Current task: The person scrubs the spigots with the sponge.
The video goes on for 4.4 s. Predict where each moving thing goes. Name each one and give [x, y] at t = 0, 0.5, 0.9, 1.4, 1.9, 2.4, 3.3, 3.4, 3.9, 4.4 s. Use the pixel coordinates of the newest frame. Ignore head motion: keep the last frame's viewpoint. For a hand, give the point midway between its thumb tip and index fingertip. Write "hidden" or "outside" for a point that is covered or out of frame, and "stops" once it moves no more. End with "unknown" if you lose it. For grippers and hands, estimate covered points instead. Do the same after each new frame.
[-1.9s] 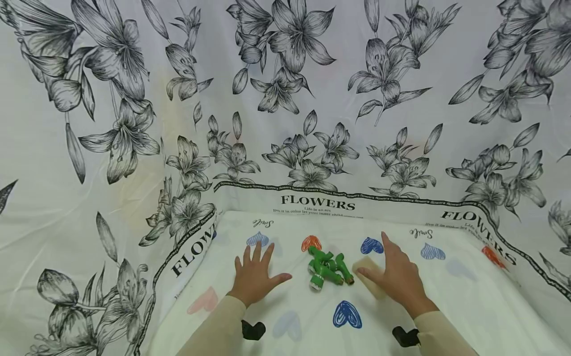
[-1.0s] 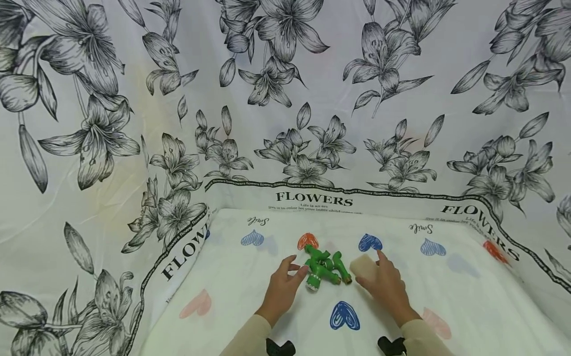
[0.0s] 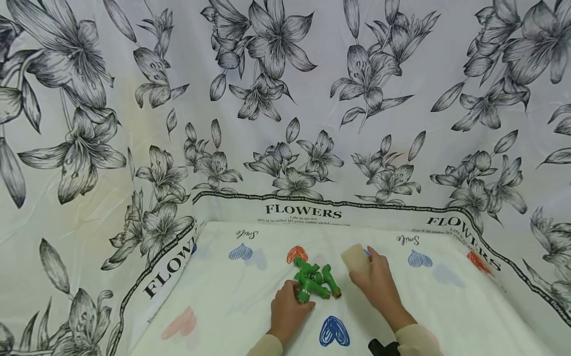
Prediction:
beige sponge: [356, 261] [343, 261] [329, 266] [311, 279] [302, 287] [313, 274] [305, 283] [300, 291] [301, 292] [305, 287]
green spigot: [310, 285] [304, 283] [299, 276] [294, 265] [291, 264] [296, 271] stops
left hand: [302, 297] [295, 287] [285, 275] [279, 259] [284, 261] [288, 265] stops
right hand: [357, 261] [339, 262] [323, 268] [305, 281] [297, 288] [309, 275] [299, 286] [295, 292] [295, 295] [300, 290]

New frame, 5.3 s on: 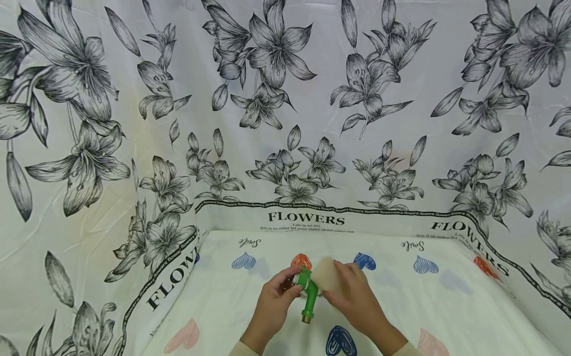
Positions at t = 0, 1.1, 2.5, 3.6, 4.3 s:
beige sponge: [327, 276] [305, 302] [322, 284] [308, 301] [312, 294]
green spigot: [307, 283] [299, 276] [304, 280] [295, 277] [296, 278]
left hand: [298, 278] [289, 272] [295, 278] [284, 275] [290, 277]
right hand: [322, 278] [299, 305] [316, 287] [301, 303] [305, 295]

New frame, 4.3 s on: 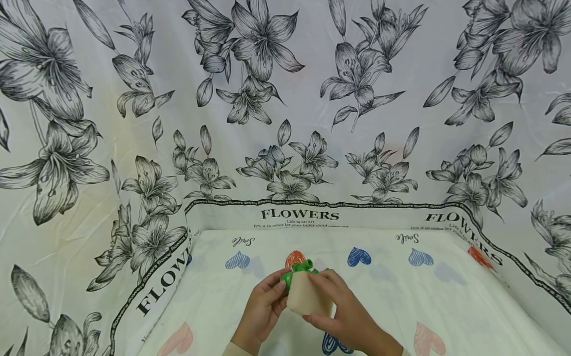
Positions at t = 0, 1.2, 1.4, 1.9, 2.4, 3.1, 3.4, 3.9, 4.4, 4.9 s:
beige sponge: [305, 295] [321, 272] [320, 272] [314, 284] [306, 298] [305, 299] [307, 296] [310, 290] [314, 287] [317, 285]
green spigot: [289, 278] [297, 286] [297, 286] [293, 285] [289, 282] [289, 280] [289, 283] [291, 285] [293, 287] [296, 286]
right hand: [298, 296] [315, 274] [315, 274] [306, 286] [299, 301] [299, 303] [301, 298] [303, 292] [309, 289] [314, 286]

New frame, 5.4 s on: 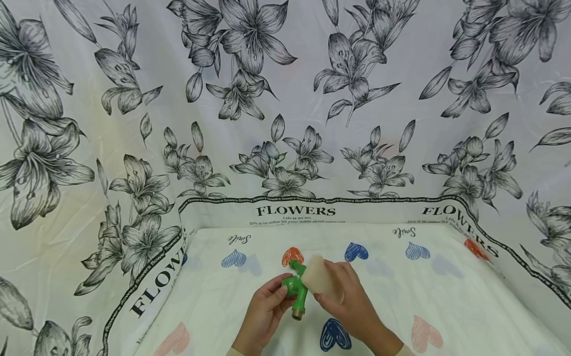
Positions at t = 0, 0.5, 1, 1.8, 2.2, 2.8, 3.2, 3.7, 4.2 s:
beige sponge: [319, 278] [307, 290] [309, 288] [305, 285] [316, 276] [320, 274] [313, 281] [300, 295] [302, 292]
green spigot: [295, 287] [287, 285] [289, 286] [289, 298] [299, 291] [302, 290] [294, 289] hidden hidden
left hand: [284, 282] [281, 280] [288, 288] [300, 295] [303, 296] [303, 299] [303, 300] [297, 299] [299, 296]
right hand: [312, 279] [299, 293] [301, 290] [296, 285] [309, 275] [313, 274] [305, 280] [293, 296] [294, 293]

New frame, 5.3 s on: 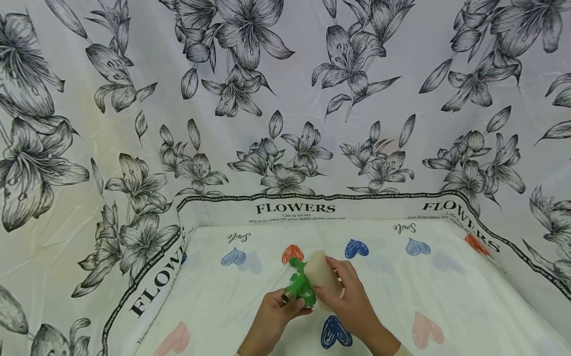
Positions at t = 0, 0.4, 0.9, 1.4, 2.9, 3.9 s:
beige sponge: [321, 274] [310, 285] [300, 296] [305, 291] [301, 294] [313, 284]
green spigot: [301, 287] [290, 285] [289, 271] [289, 271] [287, 270] [292, 271]
left hand: [302, 298] [297, 292] [289, 286] [290, 283] [286, 281] [290, 285]
right hand: [313, 272] [301, 283] [292, 297] [296, 290] [294, 294] [303, 281]

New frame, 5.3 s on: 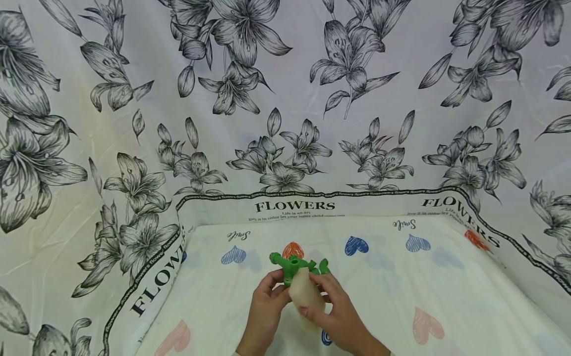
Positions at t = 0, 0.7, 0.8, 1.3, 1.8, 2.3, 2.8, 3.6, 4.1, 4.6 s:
green spigot: [292, 267] [294, 271] [294, 270] [291, 270] [288, 270] [294, 275] [292, 275] [286, 276] [292, 283] [291, 288]
left hand: [289, 280] [293, 283] [292, 283] [290, 282] [286, 280] [294, 283] [292, 284] [285, 281] [291, 289] [293, 295]

